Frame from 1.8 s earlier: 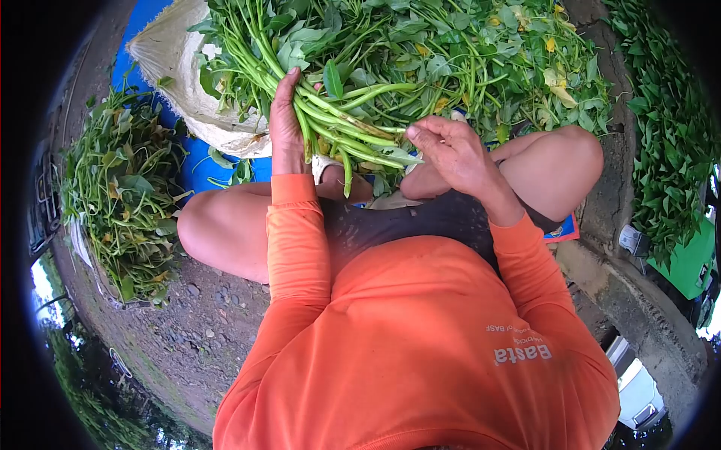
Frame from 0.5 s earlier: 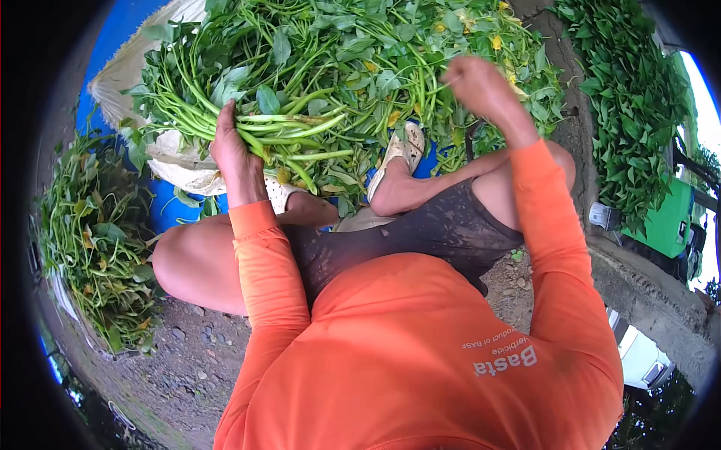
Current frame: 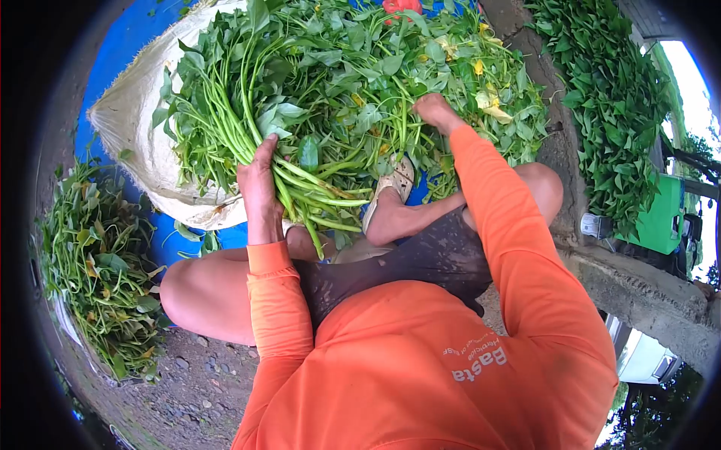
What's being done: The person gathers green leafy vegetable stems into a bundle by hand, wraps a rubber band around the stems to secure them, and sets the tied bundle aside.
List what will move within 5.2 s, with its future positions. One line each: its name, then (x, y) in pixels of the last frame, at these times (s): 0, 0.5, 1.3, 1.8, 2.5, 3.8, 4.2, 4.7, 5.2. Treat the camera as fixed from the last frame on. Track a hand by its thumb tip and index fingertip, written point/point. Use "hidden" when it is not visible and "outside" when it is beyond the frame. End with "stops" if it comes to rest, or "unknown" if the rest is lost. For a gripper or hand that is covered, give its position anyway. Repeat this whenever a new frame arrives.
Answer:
bundle of leafy green stems: (248, 146) (245, 138) (264, 145) (259, 142) (259, 137) (240, 142) (240, 130) (246, 134) (258, 137)
leafy green stem: (406, 96) (413, 2) hidden hidden hidden hidden hidden hidden hidden
leafy green stem: hidden hidden hidden hidden hidden hidden hidden (396, 58) (380, 13)
left hand: (270, 134)/(275, 139) (271, 133)/(274, 136) (284, 138)/(292, 134) (280, 143)/(292, 138) (271, 148)/(286, 132) (258, 140)/(263, 142) (258, 132)/(265, 132) (271, 136)/(274, 137) (287, 144)/(288, 142)
right hand: (414, 109)/(414, 110) (434, 57)/(438, 53) (312, 166)/(310, 152) (375, 110)/(365, 99) (335, 163)/(331, 152) (352, 197)/(361, 195) (413, 92)/(411, 93) (392, 53)/(391, 52) (387, 31)/(385, 23)

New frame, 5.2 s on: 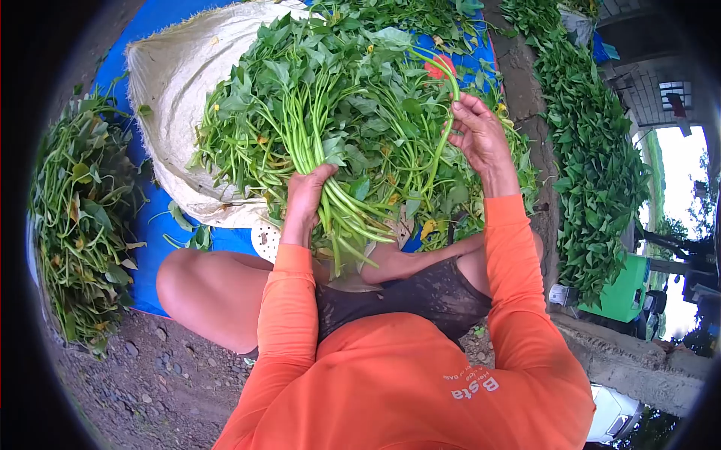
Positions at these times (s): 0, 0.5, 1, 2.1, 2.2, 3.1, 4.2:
bundle of leafy green stems: (306, 152) (319, 167) (326, 178) (294, 161) (297, 155) (294, 167) (310, 176)
leafy green stem: (454, 88) (340, 150) hidden hidden hidden hidden hidden
leafy green stem: hidden hidden hidden (443, 135) (455, 127) (427, 121) hidden
left hand: (333, 168)/(332, 167) (345, 177)/(347, 176) (350, 194)/(347, 199) (318, 175)/(316, 177) (322, 173)/(317, 173) (317, 182)/(318, 182) (336, 189)/(330, 185)
right hand: (456, 106)/(453, 97) (351, 176)/(353, 169) (343, 205)/(345, 206) (436, 144)/(439, 145) (456, 133)/(452, 134) (433, 173)/(435, 166) (345, 219)/(342, 220)

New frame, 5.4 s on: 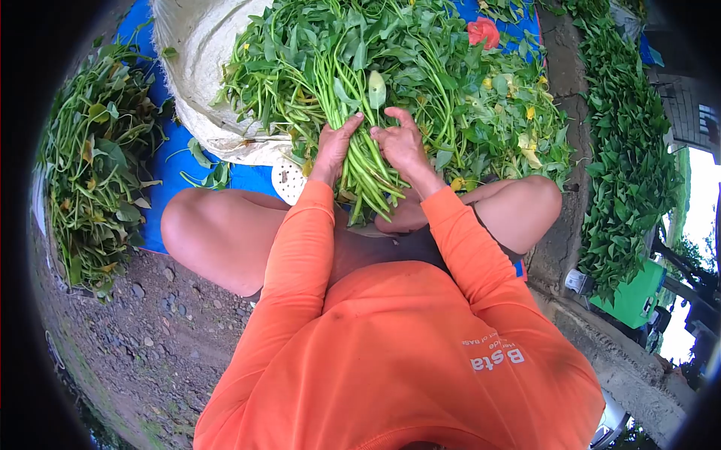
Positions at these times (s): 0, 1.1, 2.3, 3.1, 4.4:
bundle of leafy green stems: (342, 107) (349, 107) (375, 88) (287, 81) (324, 86)
left hand: (361, 115)/(359, 114) (367, 124)/(372, 128) (392, 137)/(386, 123) (320, 86)/(311, 85) (355, 102)/(348, 102)
right hand: (375, 128)/(379, 120) (371, 132)/(374, 130) (387, 44)/(396, 49) (385, 121)/(380, 110) (485, 111)/(478, 99)

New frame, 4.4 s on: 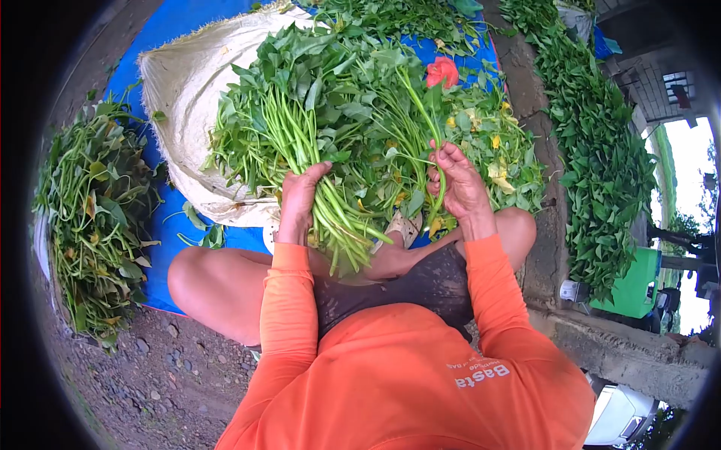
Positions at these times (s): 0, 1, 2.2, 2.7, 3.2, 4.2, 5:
bundle of leafy green stems: (300, 152) (307, 167) (302, 164) (301, 157) (294, 160) (317, 144) (299, 146)
leafy green stem: (429, 124) (336, 155) hidden hidden hidden hidden hidden
left hand: (328, 164)/(322, 164) (332, 171)/(333, 170) (325, 166)/(327, 168) (324, 154)/(316, 150) (318, 159)/(317, 162) (341, 147)/(337, 147) (326, 153)/(326, 157)
right hand: (441, 154)/(434, 144) (361, 171)/(361, 172) (328, 242)/(341, 185) (348, 219)/(361, 219) (358, 213)/(362, 218) (400, 237)/(403, 236) (438, 137)/(439, 142)

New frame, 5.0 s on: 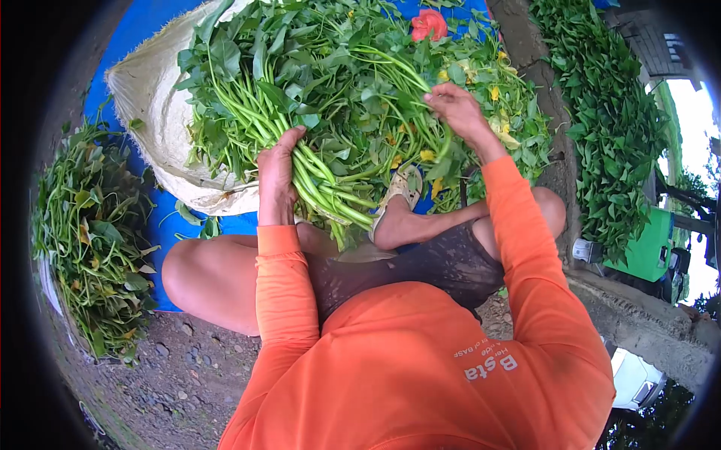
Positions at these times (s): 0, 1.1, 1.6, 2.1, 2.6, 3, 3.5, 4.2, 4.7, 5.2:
bundle of leafy green stems: (270, 126) (292, 138) (302, 148) (300, 148) (302, 144) (290, 143) (268, 141) (290, 138) (286, 136) (283, 137)
leafy green stem: (419, 82) (310, 113) (322, 136) (334, 92) hidden hidden hidden hidden hidden hidden
left hand: (300, 128)/(303, 132) (323, 148)/(325, 148) (321, 153)/(324, 149) (330, 159)/(329, 158) (323, 156)/(327, 157) (322, 152)/(323, 154) (289, 134)/(293, 137) (311, 137)/(318, 136) (296, 135)/(306, 134) (293, 133)/(306, 139)
right hand: (427, 94)/(429, 98) (341, 146)/(342, 135) (338, 162)/(340, 157) (364, 124)/(367, 109) (340, 173)/(342, 169) (342, 182)/(343, 175) (369, 218)/(366, 209) (364, 209)/(361, 209) (363, 218)/(352, 208) (363, 213)/(340, 195)

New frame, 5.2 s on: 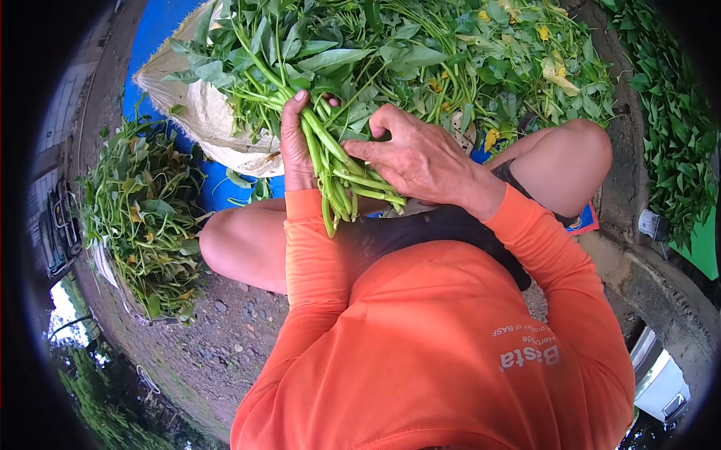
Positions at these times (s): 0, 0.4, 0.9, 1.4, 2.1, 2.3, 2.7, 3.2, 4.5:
bundle of leafy green stems: (293, 96) (288, 96) (279, 98) (279, 89) (284, 91) (292, 94) (308, 96) (316, 106) (272, 90)
leafy green stem: hidden hidden hidden hidden outside outside (319, 79) hidden hidden
left hand: (301, 90)/(319, 93) (300, 91)/(316, 92) (291, 89)/(299, 90) (297, 79)/(303, 83) (312, 87)/(317, 91) (323, 91)/(327, 94) (331, 94)/(343, 95) (343, 101)/(349, 104) (301, 86)/(306, 90)
right hand: (383, 163)/(351, 145) (370, 158)/(362, 147) (407, 163)/(406, 158) (484, 73)/(494, 76) outside outside (344, 98)/(342, 99) (365, 126)/(364, 127) (419, 54)/(424, 40)

